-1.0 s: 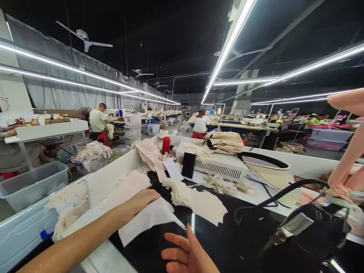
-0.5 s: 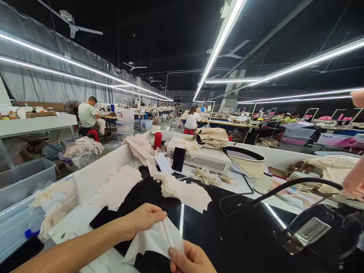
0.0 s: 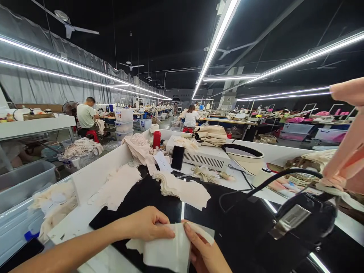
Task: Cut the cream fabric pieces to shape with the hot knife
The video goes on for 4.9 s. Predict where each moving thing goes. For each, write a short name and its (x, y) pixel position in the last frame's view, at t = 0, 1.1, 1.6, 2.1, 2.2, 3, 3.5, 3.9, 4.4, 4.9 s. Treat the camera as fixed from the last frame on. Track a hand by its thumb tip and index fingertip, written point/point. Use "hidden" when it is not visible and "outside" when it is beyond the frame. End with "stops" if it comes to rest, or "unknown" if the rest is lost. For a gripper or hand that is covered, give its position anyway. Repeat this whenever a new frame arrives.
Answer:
cream fabric piece: (168, 247) (178, 268) outside outside outside outside stops
black hot knife: (297, 221) (297, 221) (280, 218) (257, 214) (254, 212) (252, 214) (251, 213) (247, 210) (251, 214) (252, 215)
left hand: (174, 236)/(161, 241) outside outside outside outside outside outside outside stops

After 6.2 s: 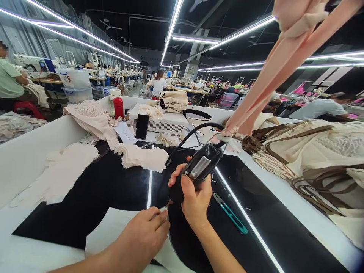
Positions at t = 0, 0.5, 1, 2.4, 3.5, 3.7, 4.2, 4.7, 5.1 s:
cream fabric piece: (124, 234) (123, 232) (124, 215) (120, 213) (121, 213) (121, 213) (122, 214) (125, 212) (126, 212)
black hot knife: (197, 168) (193, 169) (218, 172) (215, 183) (221, 189) (219, 189) (229, 195) (233, 192) (213, 182)
left hand: (165, 233)/(167, 230) (164, 230)/(165, 227) (150, 206)/(154, 203) (167, 243)/(172, 229) (166, 242)/(170, 228) (166, 241)/(171, 228) (166, 237)/(167, 234) (165, 234)/(164, 233) (167, 235)/(164, 233)
right hand: (180, 176)/(187, 166) (175, 177)/(179, 173) (192, 183)/(203, 172) (196, 191)/(203, 178) (199, 195)/(208, 181) (197, 194)/(206, 180) (203, 200)/(213, 185) (208, 195)/(215, 181) (192, 188)/(200, 174)

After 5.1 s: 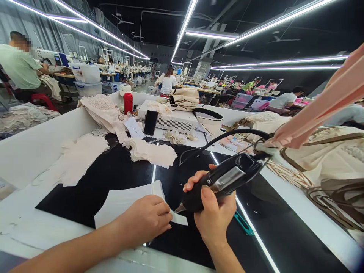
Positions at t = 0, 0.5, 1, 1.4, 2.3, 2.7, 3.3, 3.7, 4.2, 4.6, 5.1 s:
cream fabric piece: (132, 203) (132, 204) (131, 204) (131, 203) (151, 203) (147, 223) (144, 218) (145, 218) (145, 219) (148, 218) (148, 221)
black hot knife: (223, 181) (227, 182) (234, 188) (224, 190) (234, 184) (220, 173) (208, 170) (209, 172) (210, 179) (215, 182) (218, 186)
left hand: (170, 229)/(168, 227) (169, 228)/(167, 226) (169, 227)/(167, 227) (169, 227)/(169, 226) (154, 205)/(158, 209) (152, 211)/(151, 218) (157, 220)/(165, 207) (160, 223)/(167, 208) (160, 225)/(171, 206) (155, 214)/(161, 206) (145, 209)/(154, 214)
right hand: (200, 185)/(209, 173) (203, 184)/(213, 173) (210, 190)/(219, 177) (201, 192)/(210, 179) (211, 186)/(221, 176) (202, 177)/(206, 174) (189, 176)/(193, 173) (189, 178)/(194, 173) (189, 187)/(194, 176) (194, 188)/(202, 175) (197, 191)/(202, 176)

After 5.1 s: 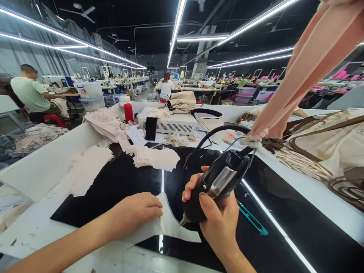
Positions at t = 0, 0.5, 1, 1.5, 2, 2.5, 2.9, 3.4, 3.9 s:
black hot knife: (217, 184) (233, 198) (234, 195) (201, 164) (199, 163) (205, 169) (208, 168) (206, 172) (201, 172)
left hand: (153, 215)/(162, 220) (158, 204)/(165, 208) (159, 210)/(166, 210) (160, 209)/(168, 212) (161, 210)/(168, 212) (160, 211)/(167, 213) (158, 210)/(166, 210) (165, 221)/(167, 225) (161, 223)/(168, 224)
right hand: (198, 191)/(202, 176) (209, 205)/(210, 186) (210, 199)/(211, 182) (181, 167)/(189, 158) (179, 168)/(186, 159) (184, 173)/(192, 163) (187, 175)/(194, 165) (187, 180)/(194, 169) (182, 180)/(189, 173)

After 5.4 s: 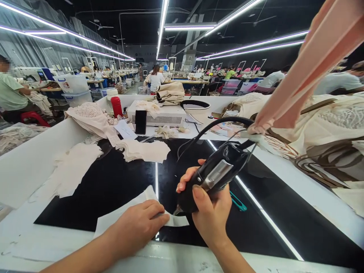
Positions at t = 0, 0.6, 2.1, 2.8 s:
cream fabric piece: (134, 212) (133, 212) (143, 213) (151, 203)
black hot knife: (213, 176) (203, 173) (230, 150) (230, 150)
left hand: (160, 223)/(167, 225) (158, 223)/(167, 226) (156, 186)/(155, 192) (156, 189)/(148, 193)
right hand: (191, 185)/(198, 169) (181, 181)/(188, 168) (166, 200)/(163, 215) (156, 177)/(150, 185)

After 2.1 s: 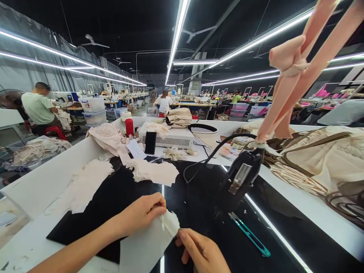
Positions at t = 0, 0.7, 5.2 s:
cream fabric piece: (148, 243) (157, 230) hidden
left hand: (163, 212)/(161, 218) (164, 214)/(154, 219) (92, 177)/(95, 181)
right hand: (174, 230)/(170, 249) (163, 201)/(157, 209) (131, 206)/(129, 210)

